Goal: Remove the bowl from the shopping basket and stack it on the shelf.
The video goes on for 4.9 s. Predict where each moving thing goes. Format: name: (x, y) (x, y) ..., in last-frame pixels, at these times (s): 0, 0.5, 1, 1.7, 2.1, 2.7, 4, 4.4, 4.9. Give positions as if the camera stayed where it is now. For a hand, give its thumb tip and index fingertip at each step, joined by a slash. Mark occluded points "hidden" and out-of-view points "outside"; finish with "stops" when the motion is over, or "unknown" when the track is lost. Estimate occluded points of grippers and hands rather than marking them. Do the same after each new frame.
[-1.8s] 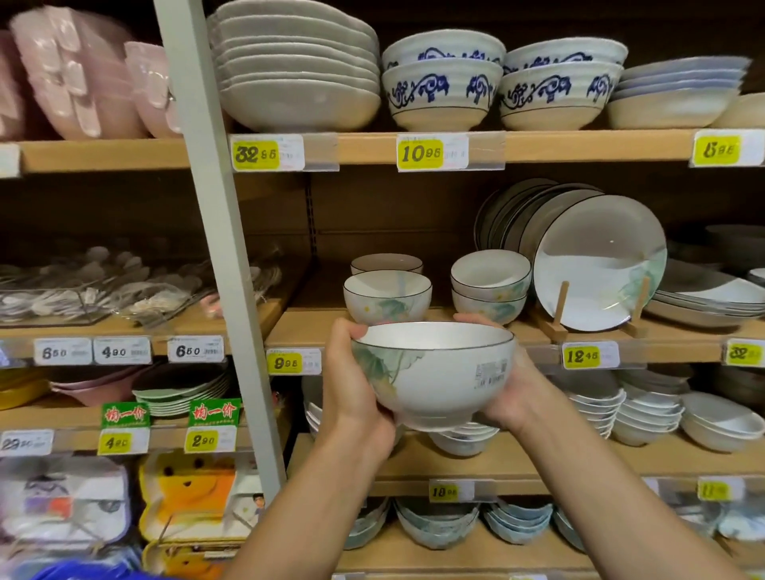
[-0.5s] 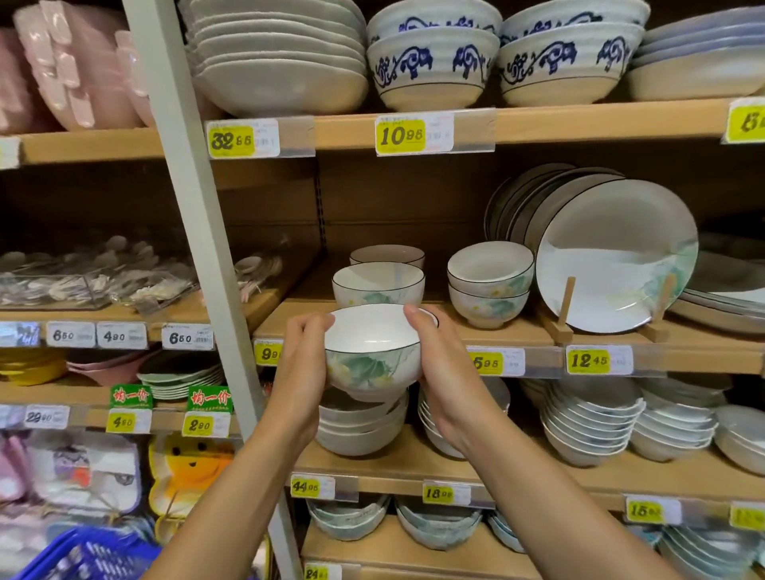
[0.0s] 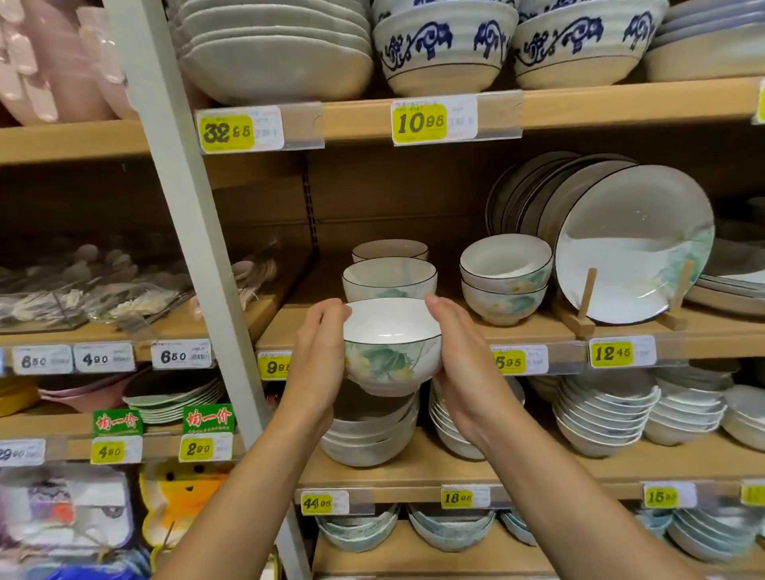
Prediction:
white bowl with green lotus pattern: (390, 346) (395, 327) (393, 314) (393, 303) (393, 301) (394, 299) (393, 297) stops
left hand: (344, 304)/(357, 297) (352, 289)/(363, 294) (355, 279)/(364, 275) (361, 279)/(358, 262) (362, 273)/(359, 261) (367, 273)/(359, 264) (359, 257)/(376, 261) (347, 257)/(352, 263) (353, 284)/(358, 278)
right hand: (423, 300)/(421, 293) (422, 287)/(408, 286) (417, 283)/(412, 277) (419, 279)/(423, 264) (420, 277)/(418, 267) (416, 273)/(409, 272) (422, 272)/(411, 270) (422, 272)/(414, 267) (425, 283)/(416, 277)

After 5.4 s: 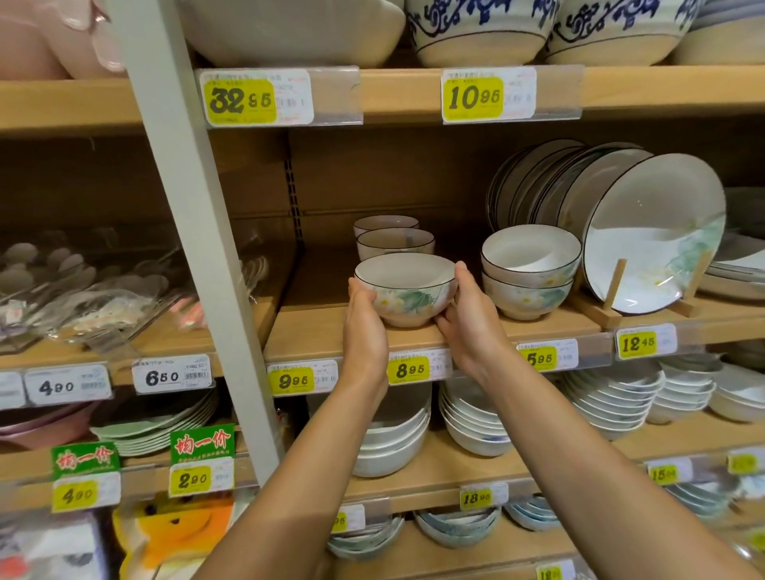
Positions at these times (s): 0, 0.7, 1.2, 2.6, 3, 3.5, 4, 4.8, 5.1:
left hand: (366, 289)/(375, 271) outside/(342, 514) outside outside outside outside outside outside outside
right hand: (451, 266)/(439, 269) (537, 430)/(491, 420) outside outside outside outside outside outside outside

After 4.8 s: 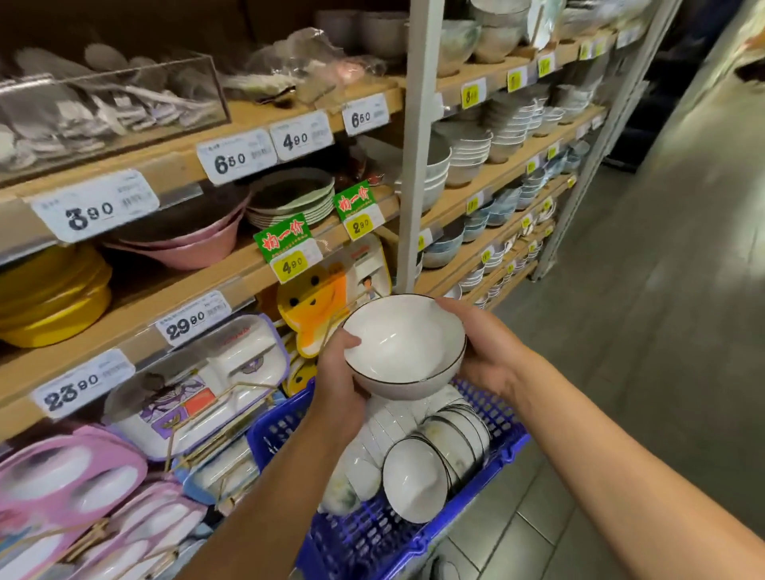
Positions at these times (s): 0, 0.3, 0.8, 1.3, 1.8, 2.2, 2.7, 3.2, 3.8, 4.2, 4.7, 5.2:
white bowl with green lotus pattern: (404, 346) (474, 316) (723, 254) (755, 160) (658, 81) (589, 60) (574, 17) outside outside outside outside outside
left hand: (363, 338)/(374, 321) (428, 296)/(441, 284) (691, 230)/(680, 221) (737, 132)/(740, 124) (636, 59)/(639, 52) (570, 41)/(554, 41) outside outside outside outside outside outside
right hand: (433, 301)/(411, 306) (532, 263)/(485, 270) outside/(749, 202) outside (716, 30)/(675, 42) (619, 17)/(583, 29) outside outside outside outside outside outside

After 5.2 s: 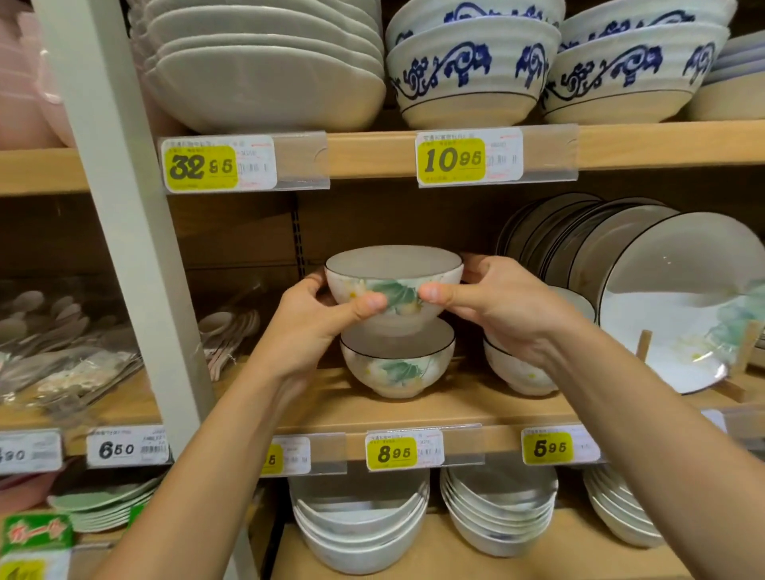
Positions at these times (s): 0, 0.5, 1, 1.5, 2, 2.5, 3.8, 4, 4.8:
white bowl with green lotus pattern: (393, 288) (391, 240) (384, 245) (387, 259) (386, 264) (389, 268) stops
left hand: (384, 304)/(361, 271) (384, 239)/(383, 223) (379, 255)/(379, 238) (384, 268)/(381, 253) (384, 277)/(381, 266) (383, 281)/(380, 281) (329, 289)/(333, 287) (298, 368)/(314, 363) unknown
right hand: (423, 295)/(419, 268) (405, 233)/(409, 223) (398, 248)/(397, 238) (402, 266)/(406, 258) (401, 273)/(409, 262) (403, 278)/(414, 267) (433, 262)/(430, 259) (460, 310)/(451, 297) unknown

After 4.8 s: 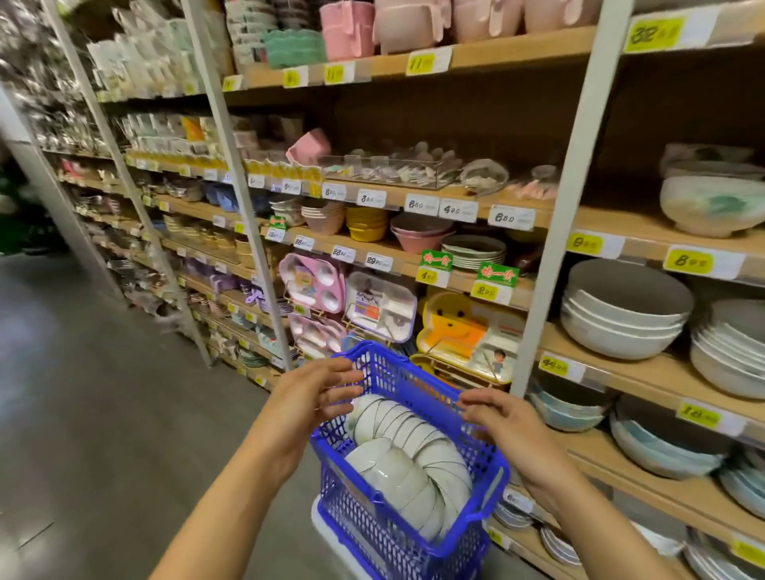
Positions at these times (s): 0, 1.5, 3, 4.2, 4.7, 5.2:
white bowl with green lotus pattern: (371, 460) (366, 463) (390, 348) outside outside outside
left hand: (336, 372)/(353, 368) (356, 454)/(359, 456) (382, 348)/(393, 340) (709, 360)/(761, 360) outside (755, 186)/(746, 181)
right hand: (465, 411)/(455, 401) (395, 446)/(394, 447) (413, 345)/(410, 327) outside outside outside

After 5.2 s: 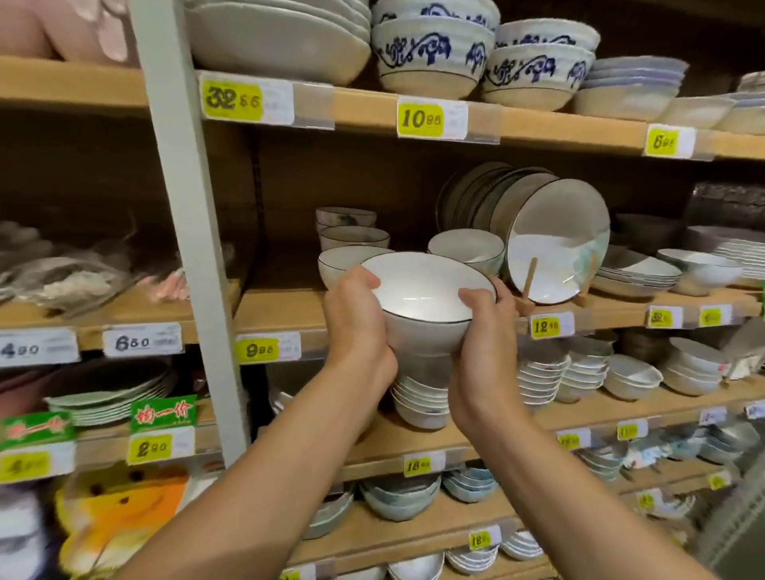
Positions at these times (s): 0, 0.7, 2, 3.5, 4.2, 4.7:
white bowl with green lotus pattern: (424, 301) (434, 291) (436, 281) (362, 211) (356, 225) (357, 225)
left hand: (383, 280)/(375, 272) (387, 252)/(415, 248) (386, 260)/(397, 258) (350, 204)/(343, 199) (349, 235)/(339, 224) (353, 232)/(337, 223)
right hand: (463, 291)/(482, 264) (452, 257)/(428, 254) (494, 238)/(450, 240) (376, 210)/(380, 194) (375, 240)/(379, 218) (378, 241)/(375, 225)

